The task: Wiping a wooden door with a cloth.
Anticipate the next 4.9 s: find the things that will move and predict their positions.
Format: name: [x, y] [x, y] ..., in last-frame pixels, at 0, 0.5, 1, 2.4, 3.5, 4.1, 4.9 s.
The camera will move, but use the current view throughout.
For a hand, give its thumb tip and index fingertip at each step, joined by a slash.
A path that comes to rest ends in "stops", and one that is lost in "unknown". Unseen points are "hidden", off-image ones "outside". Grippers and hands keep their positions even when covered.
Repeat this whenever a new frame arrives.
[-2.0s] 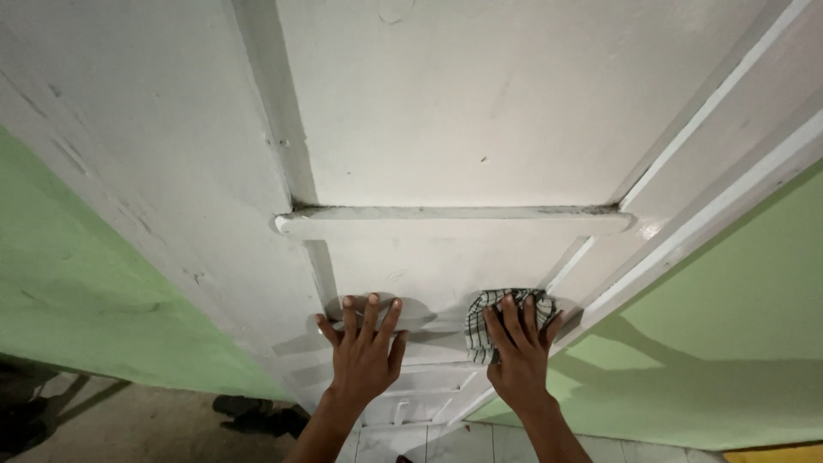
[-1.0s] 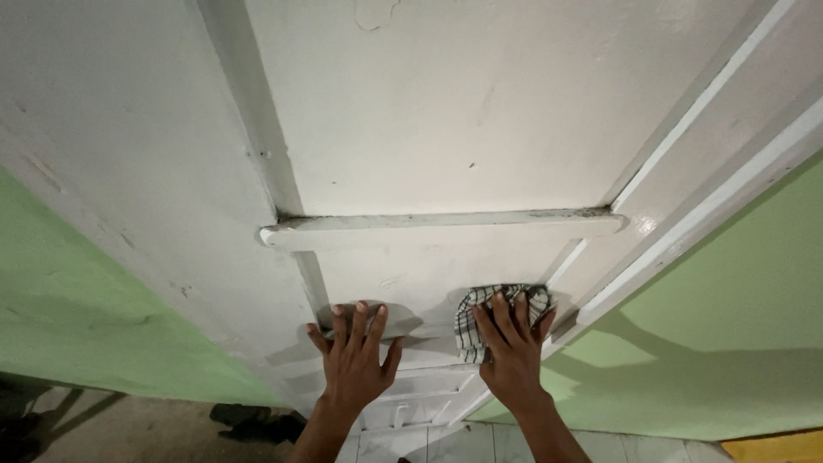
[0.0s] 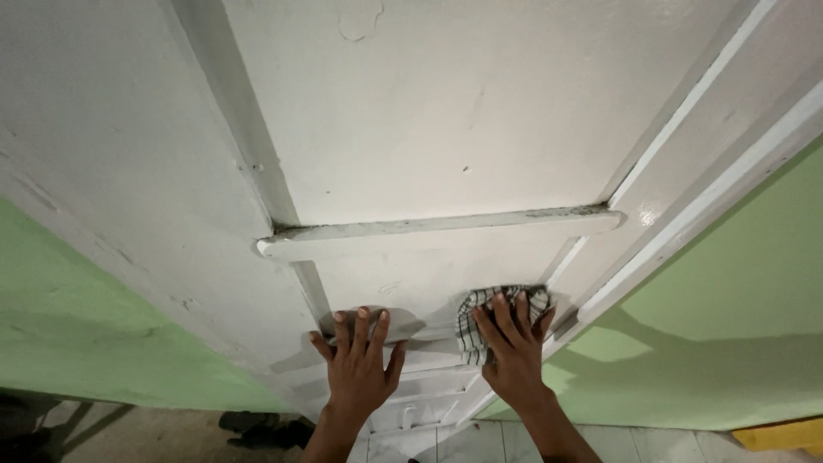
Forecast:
right hand: [495, 345]/[474, 310] [500, 353]/[478, 318] [498, 353]/[478, 317] [504, 361]/[491, 319] [502, 354]/[488, 309] [502, 353]/[485, 311] [504, 353]/[483, 315]

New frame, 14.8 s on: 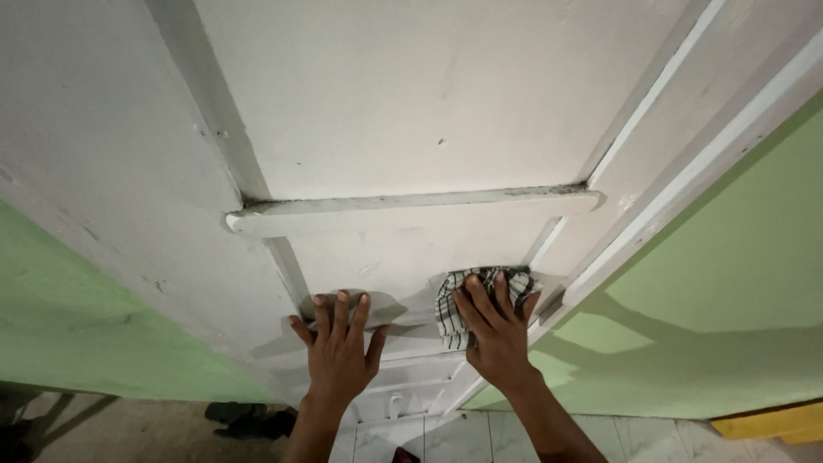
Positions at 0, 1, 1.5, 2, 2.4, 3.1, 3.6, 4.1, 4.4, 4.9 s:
right hand: [480, 326]/[455, 292] [485, 339]/[464, 302] [486, 346]/[464, 305] [483, 333]/[457, 295] [480, 334]/[458, 296] [476, 337]/[457, 295] [479, 340]/[460, 298] [486, 338]/[461, 300] [479, 342]/[460, 299] [480, 345]/[460, 304]

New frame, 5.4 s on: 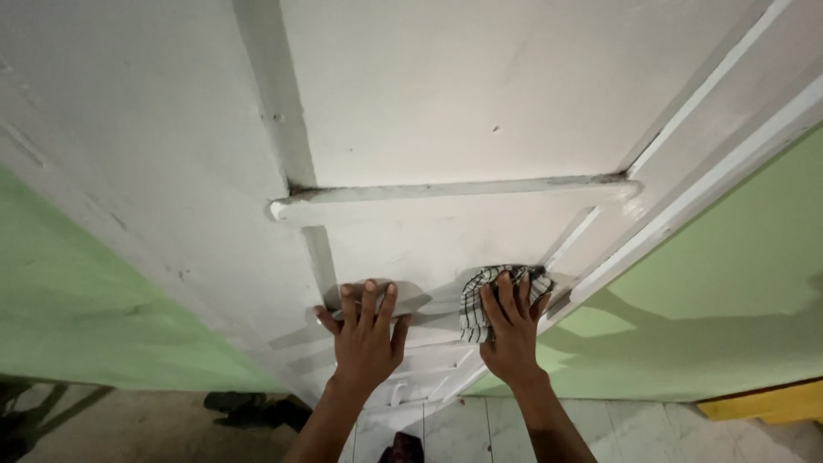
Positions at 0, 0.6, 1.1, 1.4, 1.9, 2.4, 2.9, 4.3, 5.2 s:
right hand: [493, 330]/[483, 286] [482, 322]/[479, 276] [490, 329]/[482, 290] [478, 319]/[479, 275] [485, 331]/[478, 290] [495, 330]/[481, 288] [496, 327]/[481, 283] [499, 329]/[486, 287] [505, 333]/[488, 293]

